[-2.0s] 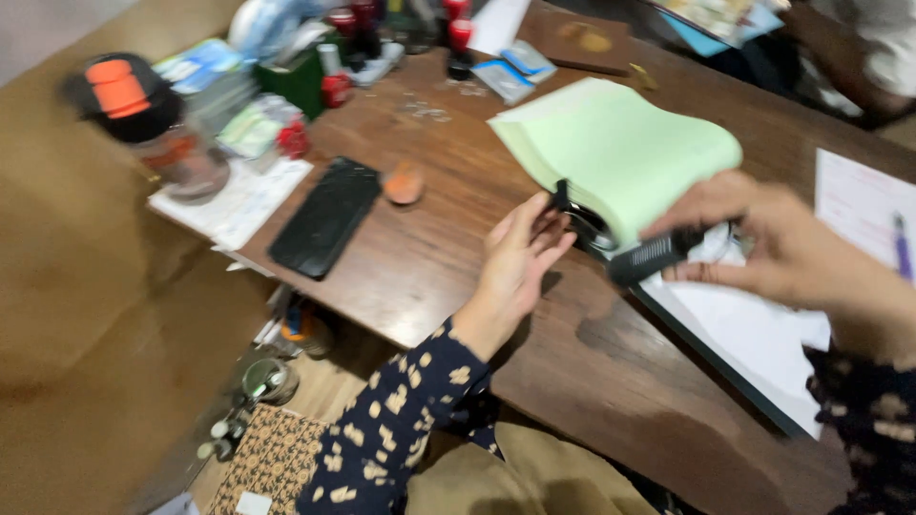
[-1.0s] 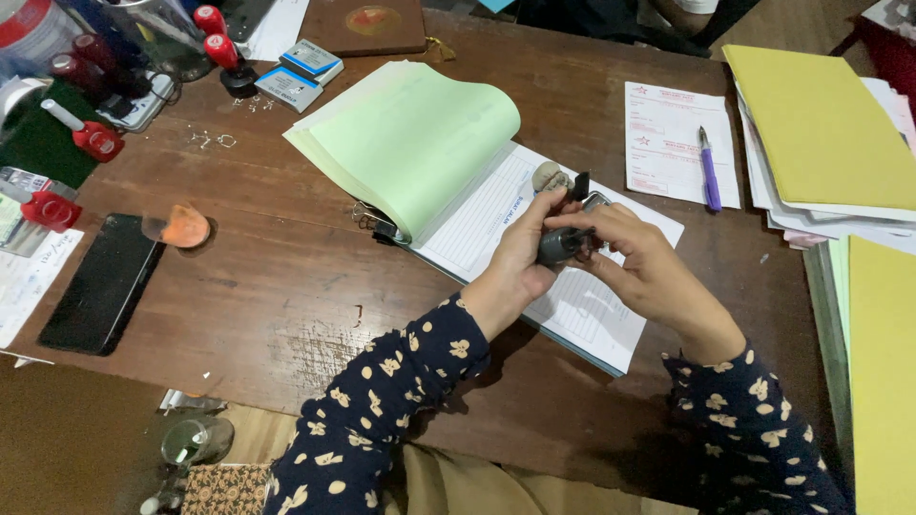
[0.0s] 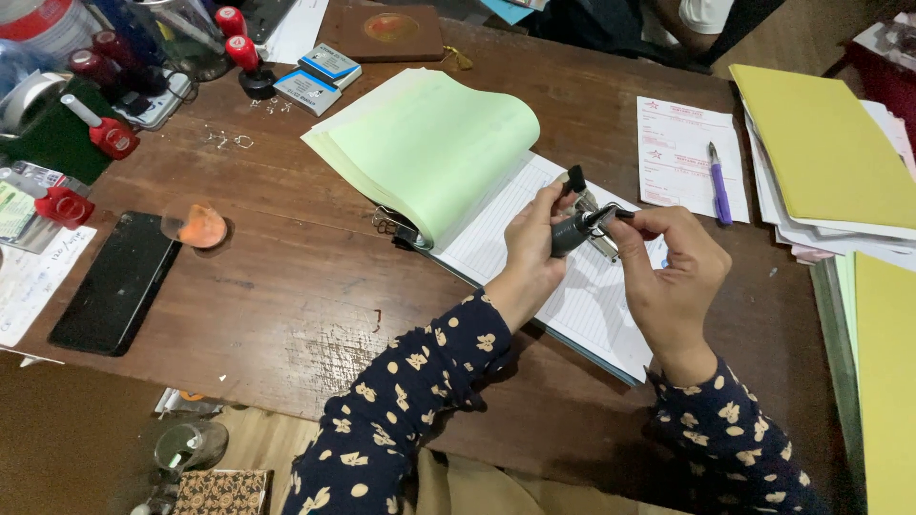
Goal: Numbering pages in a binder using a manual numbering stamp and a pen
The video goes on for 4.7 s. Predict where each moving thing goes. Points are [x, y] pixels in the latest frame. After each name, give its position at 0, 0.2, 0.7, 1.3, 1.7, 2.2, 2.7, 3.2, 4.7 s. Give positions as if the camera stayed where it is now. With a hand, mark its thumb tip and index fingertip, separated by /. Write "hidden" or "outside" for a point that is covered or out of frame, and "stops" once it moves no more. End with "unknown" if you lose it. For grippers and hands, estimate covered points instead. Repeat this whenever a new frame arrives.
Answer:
dark ink bottle with nozzle: [571, 232] [569, 226] [720, 266] [771, 306] [770, 317] [768, 314] [771, 315] [764, 324] [750, 328]
small black ink pad: [575, 179] [572, 170] [639, 256] [663, 293] stops
left hand: [560, 179]/[565, 189] [556, 177]/[561, 188] [618, 240]/[617, 246] [645, 279]/[641, 282] stops
right hand: [612, 214]/[623, 221] [554, 248]/[594, 212] [722, 281]/[719, 246] [803, 314]/[773, 293] [798, 321]/[775, 304] [800, 327]/[777, 306] [801, 326]/[779, 307] [796, 341]/[779, 315] [782, 341]/[765, 315]

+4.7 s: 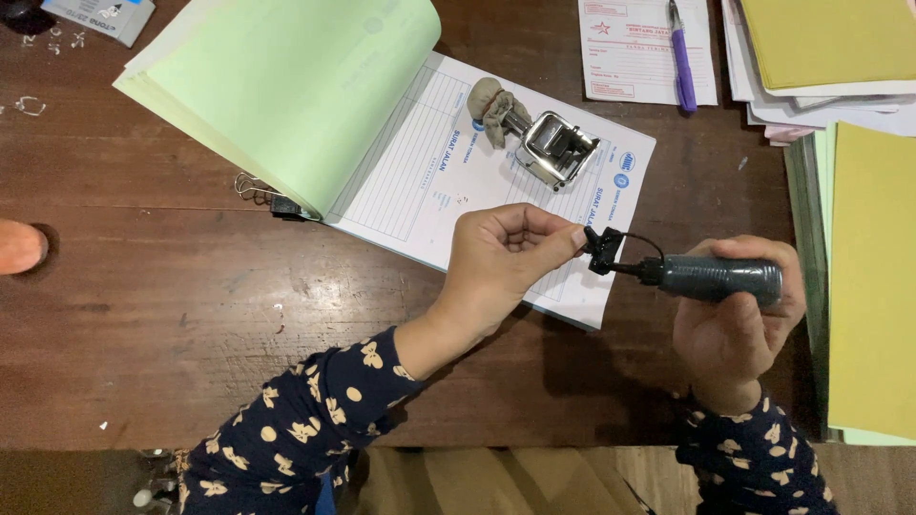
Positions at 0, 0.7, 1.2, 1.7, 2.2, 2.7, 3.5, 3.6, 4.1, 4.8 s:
dark ink bottle with nozzle: [710, 278] [722, 261] [723, 260] [709, 269] [719, 261] [737, 214] outside outside outside outside
small black ink pad: [605, 250] [604, 246] [601, 244] [602, 246] [606, 249] [567, 236] [45, 468] [57, 447] [250, 360] [403, 309]
purple pen: [681, 59] [681, 59] [681, 59] [681, 59] [681, 59] [681, 59] [681, 59] [681, 59] [681, 59] [703, 44]
left hand: [582, 237]/[577, 236] [579, 234]/[574, 232] [576, 230]/[572, 228] [580, 233]/[573, 232] [580, 235]/[574, 234] [524, 223]/[525, 221] [14, 481]/[25, 480] [28, 464]/[38, 462] [217, 357]/[212, 365] [371, 302]/[374, 303]
right hand: [749, 300]/[728, 254] [752, 289]/[743, 242] [754, 285]/[743, 239] [741, 294]/[732, 250] [742, 285]/[740, 243] [725, 238]/[759, 203] [5, 151]/outside [15, 149]/[1, 100] outside [663, 83]/[710, 80]

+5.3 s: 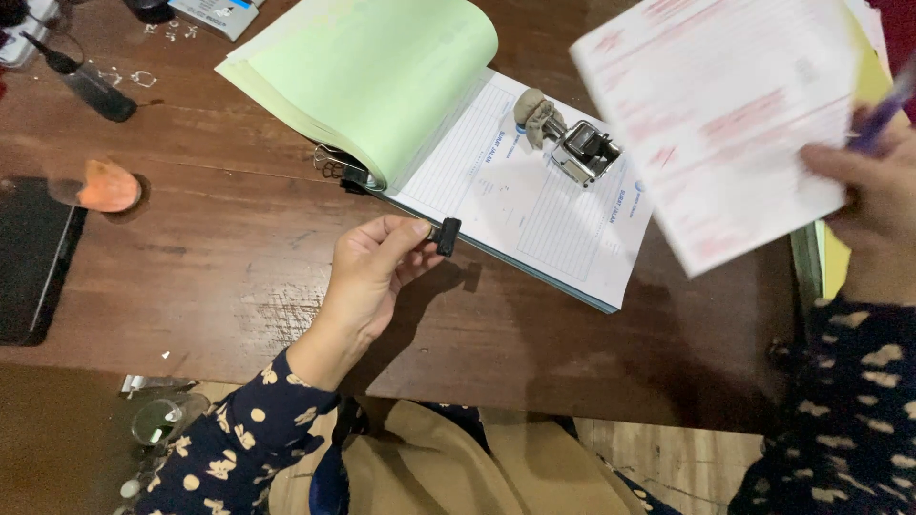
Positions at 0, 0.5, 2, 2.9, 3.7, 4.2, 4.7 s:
small black ink pad: [447, 236] [531, 234] [542, 256] [541, 256] [541, 251] [535, 239] [536, 238]
purple pen: [884, 109] [655, 182] [573, 245] [571, 242] [594, 215] [564, 233] [554, 242]
white receipt slip with red print: [716, 122] [576, 249] [567, 248] stops
left hand: [424, 225]/[417, 235] [519, 218]/[514, 225] [531, 233]/[518, 243] [531, 233]/[516, 244] [536, 232]/[524, 245] [534, 224]/[522, 238] [529, 224]/[522, 231]
right hand: [797, 158]/[806, 110] [633, 231]/[654, 178] [606, 253]/[594, 241] [610, 252]/[601, 240] [631, 240]/[627, 221] [618, 275]/[607, 251] [600, 298]/[586, 268]

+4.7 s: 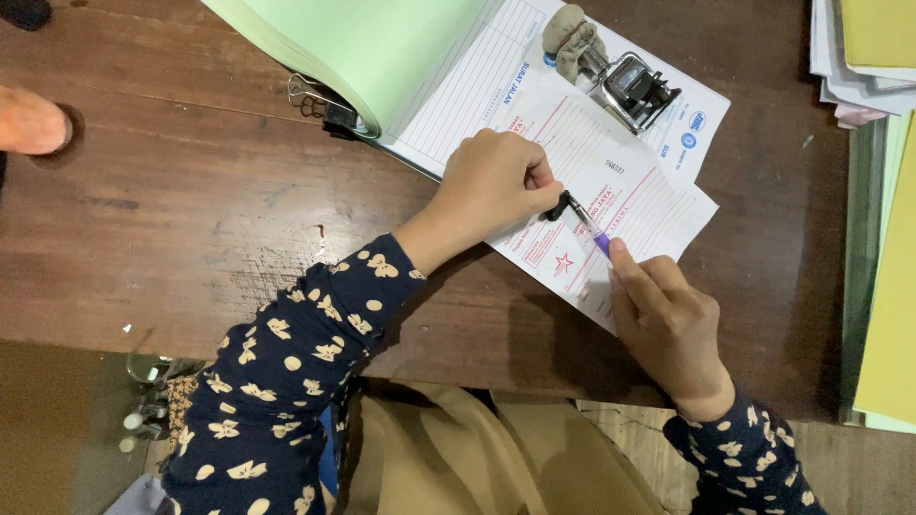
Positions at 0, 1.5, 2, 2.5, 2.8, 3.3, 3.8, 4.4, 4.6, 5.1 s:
small black ink pad: [558, 206] [586, 187] [591, 180] [569, 134] [562, 125] [561, 171] [506, 335] [509, 330] [512, 326] [675, 259]
purple pen: [597, 236] [631, 250] [715, 191] outside outside [784, 58] stops
white receipt slip with red print: [598, 215] [598, 215] [593, 225] [869, 8] outside [728, 49] stops
left hand: [552, 189]/[543, 196] [581, 164]/[566, 173] [580, 157]/[567, 166] [548, 109]/[538, 120] [540, 102]/[531, 115] [548, 147]/[538, 155] [518, 322]/[502, 320] [415, 218]/[414, 236] [456, 194]/[466, 184] [642, 153]/[649, 7]
right hand: [626, 279]/[614, 244] [646, 273]/[650, 252] [667, 238]/[710, 246] [915, 64]/outside [766, 41]/[800, 44] [774, 26]/[818, 27] [670, 202]/[680, 195] [518, 319]/[523, 320] [522, 316]/[531, 321] [701, 255]/[712, 257]

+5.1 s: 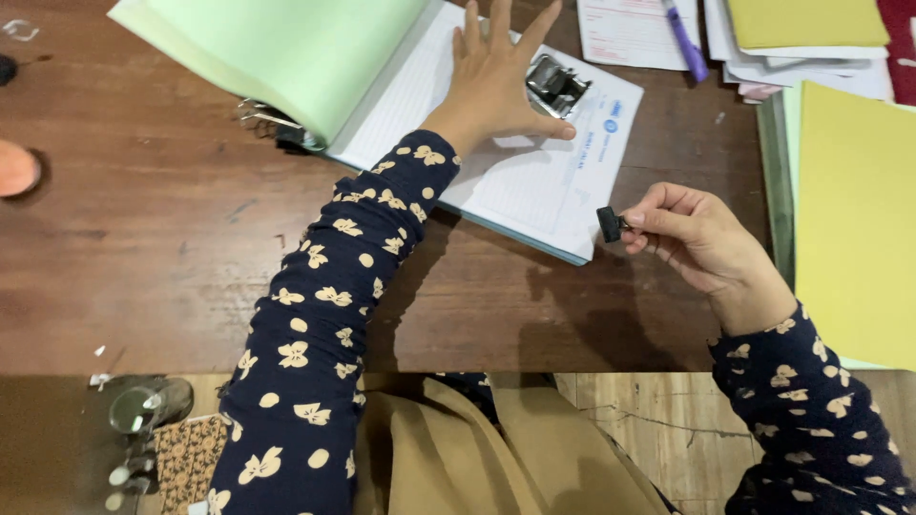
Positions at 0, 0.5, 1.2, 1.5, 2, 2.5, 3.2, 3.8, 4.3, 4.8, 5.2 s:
small black ink pad: [608, 225] [729, 166] [530, 271] [527, 279] hidden hidden hidden hidden hidden hidden hidden
metal numbering stamp: [551, 82] [582, 91] [537, 306] [537, 308] [528, 308] [529, 310] [492, 283] [477, 275] [499, 278] [503, 290] [506, 292]
purple pen: [683, 39] [683, 39] [683, 39] [683, 39] [683, 39] [683, 39] [683, 39] outside [670, 337] [603, 357] [618, 361]
left hand: [570, 137]/[552, 9] [588, 95]/[577, 118] [492, 247]/[553, 301] [495, 253]/[556, 291] [502, 272]/[538, 287] [507, 283]/[540, 303] [429, 256]/[515, 260] [402, 231]/[520, 257] [434, 243]/[536, 268] [448, 267]/[537, 276] [454, 271]/[542, 283]
right hand: [630, 217]/[639, 218] [761, 167]/[790, 160] [549, 280]/[572, 285] [548, 313]/[571, 313] [550, 330]/[598, 351] [546, 333]/[594, 356] [677, 112]/[697, 108] [749, 28]/[752, 16] [800, 405]/[797, 390] [624, 414]/[657, 398] [659, 404]/[638, 375]

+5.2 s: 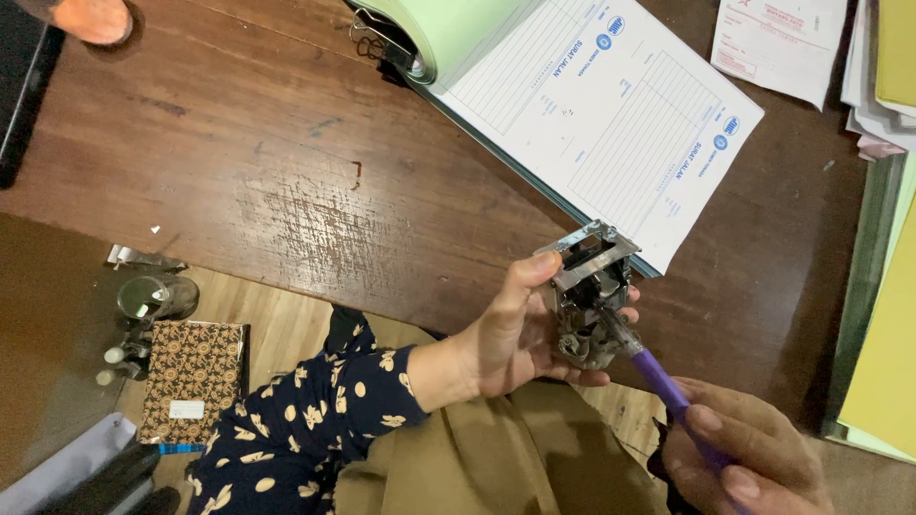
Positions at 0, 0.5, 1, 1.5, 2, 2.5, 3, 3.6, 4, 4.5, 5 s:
metal numbering stamp: [591, 292] [592, 294] [591, 303] [589, 303] [588, 301] [586, 300] [586, 303] [591, 295] [588, 294] [589, 312] [593, 312]
purple pen: [666, 389] [660, 391] [688, 400] [673, 387] [675, 389] [675, 387] [673, 386] [651, 391] [645, 386] [697, 408] [673, 393]
left hand: [555, 256]/[631, 293] [556, 256]/[630, 290] [548, 250]/[634, 299] [543, 247]/[630, 297] [542, 246]/[627, 300] [540, 246]/[628, 300] [543, 246]/[626, 302] [553, 253]/[626, 297] [552, 250]/[627, 299] [539, 242]/[636, 329] [549, 241]/[639, 318]
right hand: [704, 444]/[688, 410] [685, 431]/[696, 409] [748, 451]/[712, 405] [715, 459]/[719, 446] [668, 441]/[701, 405] [681, 422]/[707, 448] [694, 419]/[717, 445] [690, 468]/[681, 423] [645, 423]/[680, 447] [737, 462]/[691, 425] [685, 447]/[706, 449]

